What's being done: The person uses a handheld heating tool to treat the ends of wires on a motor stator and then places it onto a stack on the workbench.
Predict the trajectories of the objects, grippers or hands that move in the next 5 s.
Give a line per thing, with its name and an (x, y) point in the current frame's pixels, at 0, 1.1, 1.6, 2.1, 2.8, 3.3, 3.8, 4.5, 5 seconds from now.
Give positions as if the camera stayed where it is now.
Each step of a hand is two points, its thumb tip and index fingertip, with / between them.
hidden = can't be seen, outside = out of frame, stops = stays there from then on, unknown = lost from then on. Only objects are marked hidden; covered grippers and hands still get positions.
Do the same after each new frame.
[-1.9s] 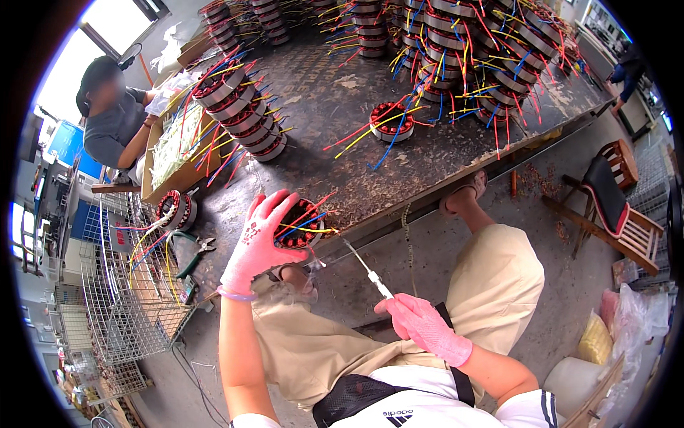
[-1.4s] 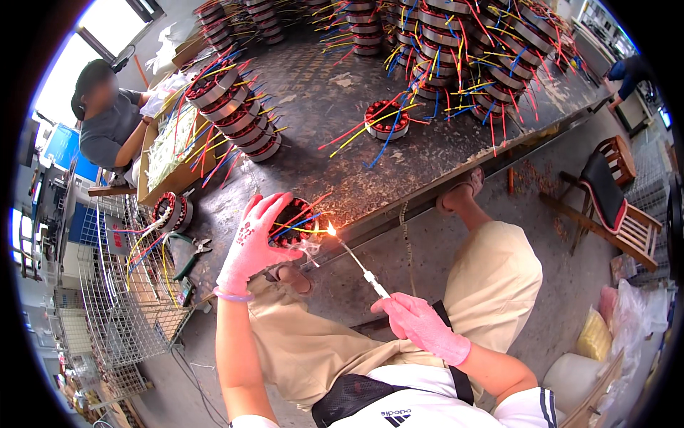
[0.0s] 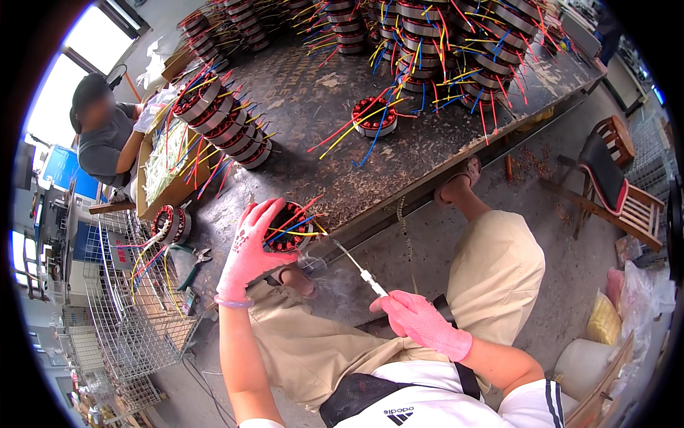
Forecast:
white-handled gas torch: (368, 277) (367, 276) (367, 276) (367, 276) (369, 276) (365, 277) (365, 276) (382, 273) (372, 275)
right hand: (384, 301)/(374, 314) (383, 300)/(373, 313) (382, 300)/(373, 314) (383, 299)/(371, 310) (385, 299)/(373, 311) (382, 301)/(374, 314) (381, 300)/(373, 314) (397, 296)/(385, 307) (389, 298)/(377, 309)

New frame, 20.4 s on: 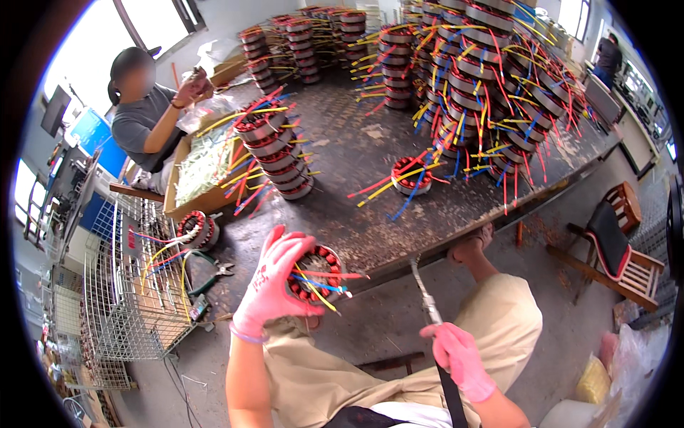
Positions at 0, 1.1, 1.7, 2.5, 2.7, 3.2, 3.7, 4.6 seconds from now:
white-handled gas torch: (430, 304) (391, 317) stops
left hand: (321, 307)/(313, 240) (314, 298)/(321, 242) (314, 294)/(322, 244) unknown
right hand: (440, 329)/(423, 336) (405, 338)/(391, 348) stops

